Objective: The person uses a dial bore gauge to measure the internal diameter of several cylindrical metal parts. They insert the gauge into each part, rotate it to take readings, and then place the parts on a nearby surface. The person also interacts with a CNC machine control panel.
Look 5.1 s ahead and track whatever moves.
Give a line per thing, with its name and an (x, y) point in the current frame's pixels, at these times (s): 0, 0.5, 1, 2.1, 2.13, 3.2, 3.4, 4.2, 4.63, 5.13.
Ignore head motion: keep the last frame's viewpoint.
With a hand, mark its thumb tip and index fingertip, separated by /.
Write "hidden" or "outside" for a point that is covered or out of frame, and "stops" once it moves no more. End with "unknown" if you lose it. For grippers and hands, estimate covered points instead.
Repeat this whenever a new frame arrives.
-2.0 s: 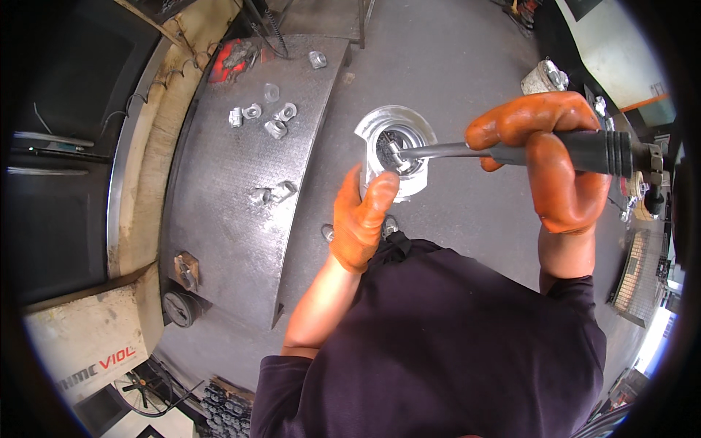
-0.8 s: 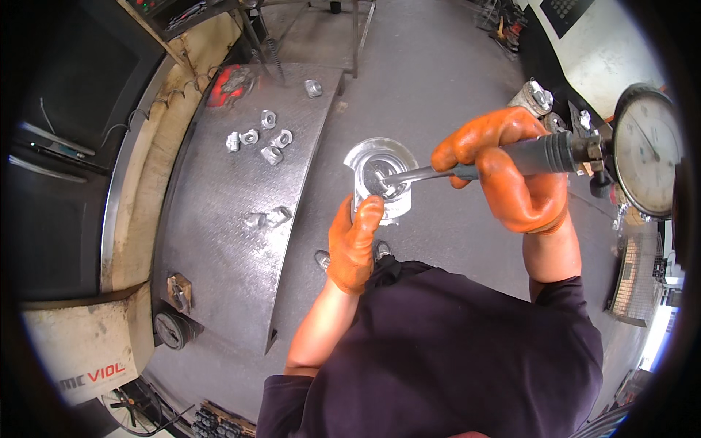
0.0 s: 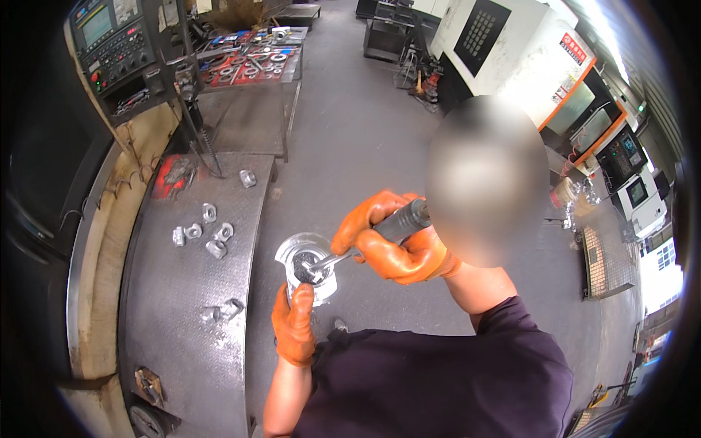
dial bore gauge with gray grip: (396, 224) (400, 220) (403, 220) (405, 220) (405, 220) (407, 236) (405, 238) (385, 232) (392, 230) (393, 231)
small flanged aluminum part: (307, 267) (307, 267) (308, 268) (308, 268) (308, 268) (306, 259) (304, 260) (292, 263) stops
left hand: (305, 293)/(306, 284) (309, 294)/(305, 285) (311, 295)/(306, 282) (309, 295)/(306, 283) (309, 295)/(305, 283) (312, 288)/(303, 273) (311, 286)/(303, 270) (305, 291)/(291, 271) (297, 294)/(287, 270) (296, 296)/(282, 274)
right hand: (373, 231)/(368, 238) (373, 225)/(367, 238) (376, 246)/(370, 232) (378, 233)/(368, 227) (378, 232)/(368, 226) (374, 241)/(350, 237) (375, 239)/(350, 236) (355, 236)/(334, 243) (362, 229)/(333, 244) (368, 226)/(333, 242)

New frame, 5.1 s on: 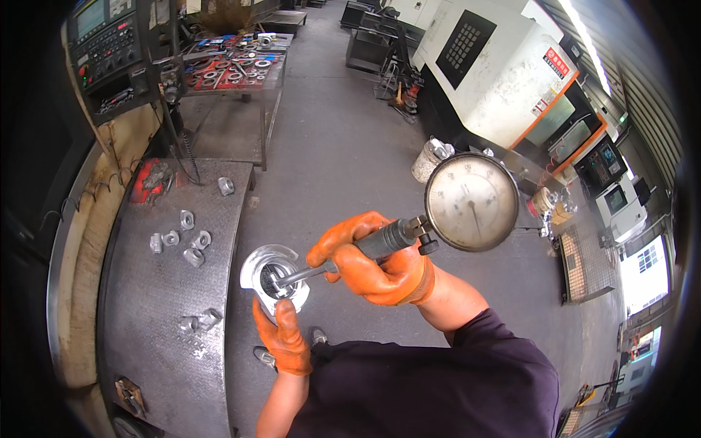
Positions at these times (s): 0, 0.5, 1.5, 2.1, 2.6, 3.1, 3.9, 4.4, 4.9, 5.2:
dial bore gauge with gray grip: (380, 242) (378, 236) (376, 233) (377, 235) (380, 247) (377, 250) (372, 249) (376, 241) (359, 195) (289, 211)
small flanged aluminum part: (274, 279) (273, 276) (271, 275) (272, 277) (267, 278) (267, 280) (266, 282) (268, 276) (264, 266) (223, 312)
left hand: (280, 307)/(265, 285) (279, 305)/(265, 285) (282, 303)/(264, 286) (276, 303)/(267, 291) (280, 303)/(258, 283) (277, 305)/(256, 285) (273, 306)/(254, 284) (281, 299)/(258, 281) (290, 296)/(247, 285) (224, 321)/(229, 335)
right hand: (356, 237)/(320, 253) (352, 238)/(322, 248) (342, 250)/(333, 238) (344, 247)/(331, 242) (345, 263)/(329, 257) (342, 267)/(323, 263) (343, 267)/(320, 264) (348, 261)/(320, 258) (368, 178)/(352, 177) (285, 201)/(284, 210)

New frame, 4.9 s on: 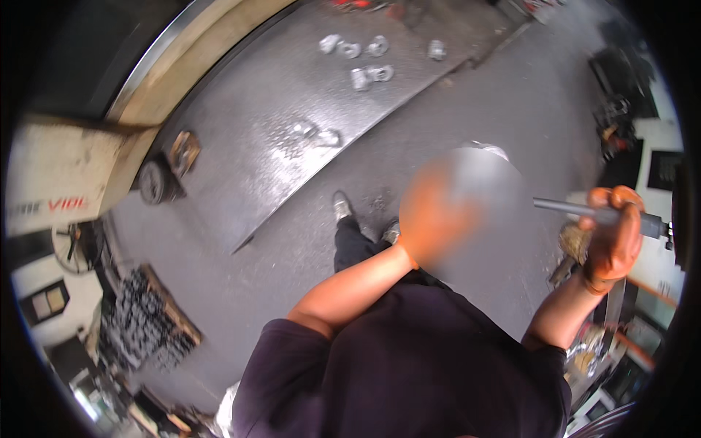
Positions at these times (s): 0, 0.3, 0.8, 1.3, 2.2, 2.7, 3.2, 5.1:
dial bore gauge with gray grip: (613, 217) (548, 151) (429, 200) (447, 219) (533, 356) (534, 380) (604, 359) hidden
small flanged aluminum part: (480, 164) (355, 148) (291, 159) stops
left hand: (479, 213)/(446, 164) (360, 163)/(345, 174) (301, 157)/(295, 176) (305, 164)/(295, 181) (476, 200)/(464, 188) (558, 255)/(555, 246) (596, 358)/(592, 359) (578, 308)/(572, 306)
right hand: (631, 220)/(620, 200) (555, 142)/(542, 143) (422, 199)/(421, 201) (439, 217)/(437, 216) (538, 351)/(530, 349) (539, 377)/(532, 376) (607, 360)/(607, 358) unknown

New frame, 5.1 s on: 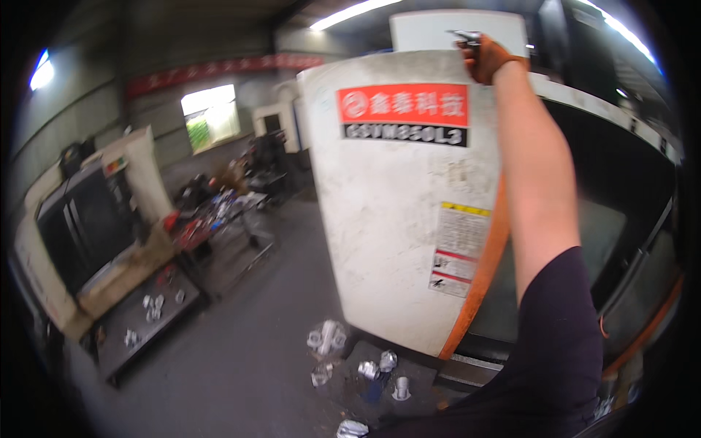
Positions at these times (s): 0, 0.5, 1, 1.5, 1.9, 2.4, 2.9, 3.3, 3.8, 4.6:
slim dial bore gauge with black grip: hidden hidden hidden hidden hidden hidden (238, 204) (238, 204) (239, 204) (237, 180)
left hand: outside outside outside (130, 339)/(139, 329) (143, 296)/(154, 291) (205, 259)/(206, 258) (226, 230)/(225, 231) (227, 213)/(222, 212) (237, 206)/(235, 207) (215, 200)/(221, 198)
right hand: (479, 31)/(465, 39) (454, 176)/(435, 168) (363, 424)/(365, 420) (287, 376)/(290, 373) (169, 300)/(164, 294) (206, 247)/(208, 250) (268, 257)/(277, 261) (265, 229)/(273, 231) (244, 212)/(248, 212) (244, 186)/(246, 187)

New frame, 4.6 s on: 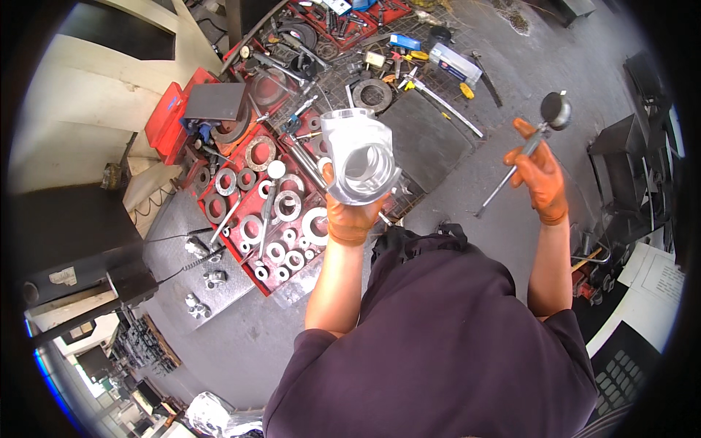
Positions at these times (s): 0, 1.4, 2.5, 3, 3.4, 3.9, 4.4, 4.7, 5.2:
slim dial bore gauge with black grip: (529, 148) (637, 256) hidden (622, 390) (619, 368) (632, 346) (614, 221) (608, 204) (610, 199)
large cylindrical aluminum housing: (359, 157) (506, 281) (511, 223) (505, 218) (503, 212) (508, 216) (492, 204) stops
left hand: (326, 169)/(358, 149) (501, 265)/(509, 207) (498, 260)/(484, 174) (494, 256)/(479, 167) (496, 238)/(482, 169) (505, 264)/(516, 184) (487, 236)/(494, 191) (487, 239)/(494, 194) (491, 246)/(497, 189)
right hand: (521, 155)/(514, 134) (640, 246)/(649, 220) (571, 385)/(610, 312) (547, 351)/(566, 318) (544, 327)/(558, 309) (552, 297)/(567, 274) (555, 201)/(549, 171) (550, 191)/(548, 168) (548, 196)/(555, 165)

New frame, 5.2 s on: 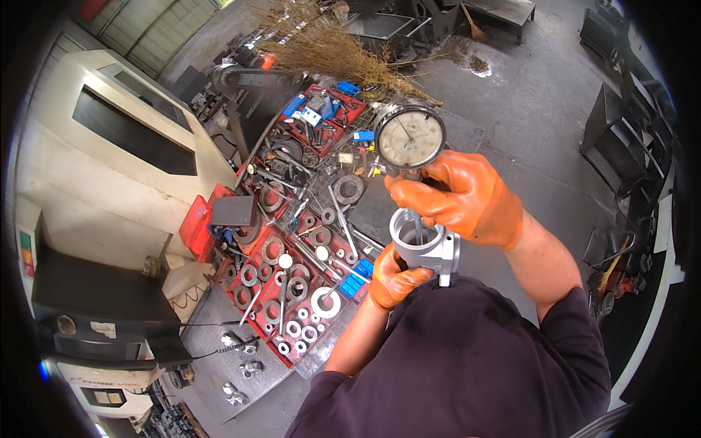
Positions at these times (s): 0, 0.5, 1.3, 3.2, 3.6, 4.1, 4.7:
slim dial bore gauge with black grip: (414, 182) (414, 181) (416, 178) (422, 265) (405, 254) (378, 192) (387, 192)
large cylindrical aluminum housing: (424, 240) (425, 239) (426, 239) (391, 266) (391, 270) (394, 257) (399, 260)
left hand: (432, 274)/(427, 227) (430, 269)/(430, 234) (429, 270)/(431, 238) (346, 262)/(389, 235) (345, 264)/(395, 236) (364, 250)/(392, 227) (368, 251)/(402, 235)
right hand: (423, 211)/(399, 186) (422, 208)/(399, 187) (424, 213)/(398, 179) (403, 271)/(384, 259) (391, 266)/(373, 255) (380, 216)/(367, 202) (393, 211)/(372, 202)

